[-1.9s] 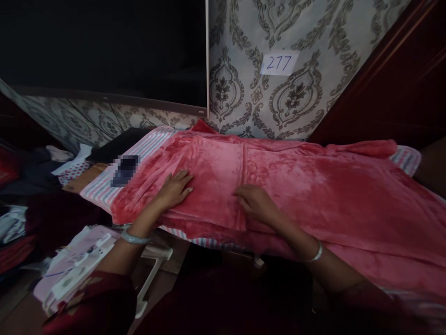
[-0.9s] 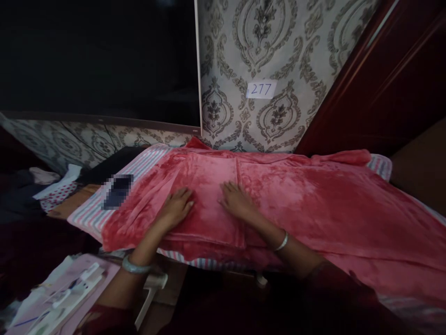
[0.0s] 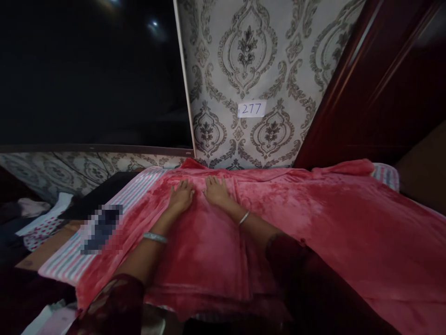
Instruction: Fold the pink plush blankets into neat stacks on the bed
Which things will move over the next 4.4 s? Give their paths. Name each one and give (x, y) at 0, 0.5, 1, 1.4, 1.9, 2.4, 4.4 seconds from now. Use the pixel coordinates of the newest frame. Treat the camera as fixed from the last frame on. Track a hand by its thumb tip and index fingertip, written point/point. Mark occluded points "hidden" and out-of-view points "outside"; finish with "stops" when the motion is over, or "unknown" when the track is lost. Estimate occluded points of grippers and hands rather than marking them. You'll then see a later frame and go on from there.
left hand: (192, 191)/(193, 185) (202, 190)/(200, 183) (202, 188)/(201, 181) (203, 208)/(202, 196) (203, 202)/(201, 192) (248, 203)/(246, 193) (245, 186)/(241, 179)
right hand: (204, 189)/(206, 179) (225, 189)/(232, 181) (218, 192)/(226, 181) (211, 216)/(221, 199) (251, 234)/(249, 214) outside unknown

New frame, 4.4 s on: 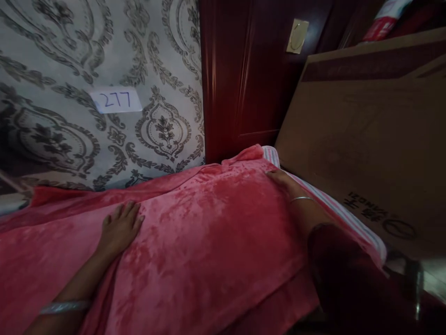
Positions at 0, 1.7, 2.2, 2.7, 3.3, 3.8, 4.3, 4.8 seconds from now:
pink plush blanket: hidden (163, 253) (170, 242) (175, 245) (173, 244) (186, 251) (200, 254) (210, 255)

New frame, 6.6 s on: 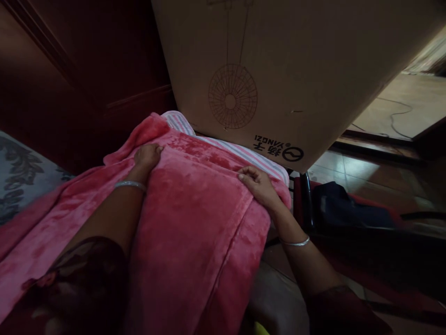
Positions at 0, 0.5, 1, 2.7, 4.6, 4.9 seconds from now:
pink plush blanket: (160, 261) (161, 254) (160, 253) outside hidden hidden
left hand: (161, 148)/(160, 153) (157, 147)/(158, 153) (156, 147)/(156, 154) outside unknown

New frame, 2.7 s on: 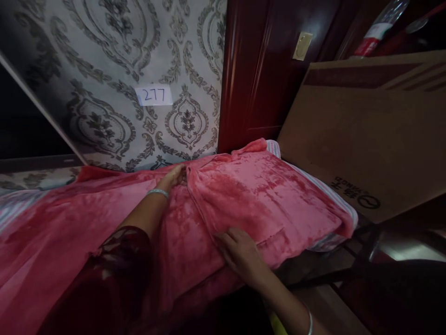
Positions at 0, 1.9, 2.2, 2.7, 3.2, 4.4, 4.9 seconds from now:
pink plush blanket: (199, 219) (181, 218) (179, 214) (182, 213) (181, 210) (178, 227) (177, 224)
right hand: (220, 243)/(215, 239) (197, 259)/(195, 249) (200, 251)/(200, 241) (272, 234)/(286, 218) (269, 230)/(270, 214) (269, 236)/(266, 217) (269, 238)/(264, 217)

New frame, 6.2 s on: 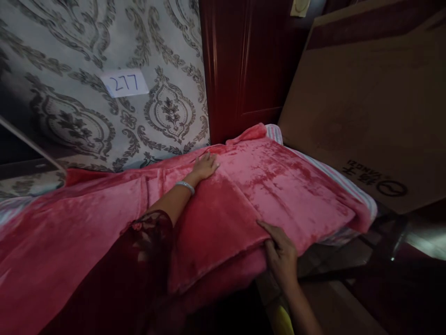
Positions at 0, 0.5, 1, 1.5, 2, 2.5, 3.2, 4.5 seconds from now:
pink plush blanket: (178, 228) (160, 231) (160, 231) (160, 231) (160, 231) (160, 231) (167, 232) (167, 231)
left hand: (219, 164)/(216, 156) (194, 192)/(187, 177) (196, 201)/(187, 185) (180, 184)/(171, 175) (200, 247)/(204, 214) (191, 252)/(196, 225) (168, 193)/(161, 178) (171, 192)/(167, 176)
right hand: (269, 240)/(258, 223) (213, 186)/(212, 168) (214, 194)/(214, 181) (214, 193)/(215, 181) (214, 193)/(216, 181) (214, 193)/(215, 181) (223, 172)/(226, 179) (215, 168)/(222, 167)

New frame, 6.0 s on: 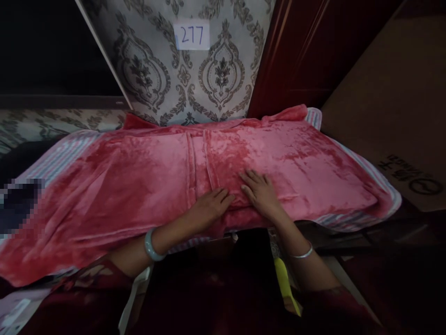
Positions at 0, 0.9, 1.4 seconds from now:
left hand: (221, 205)/(233, 196) (193, 195)/(194, 178) (220, 143)/(216, 131)
right hand: (241, 185)/(238, 175) (279, 180)/(280, 173) (281, 180)/(281, 172)

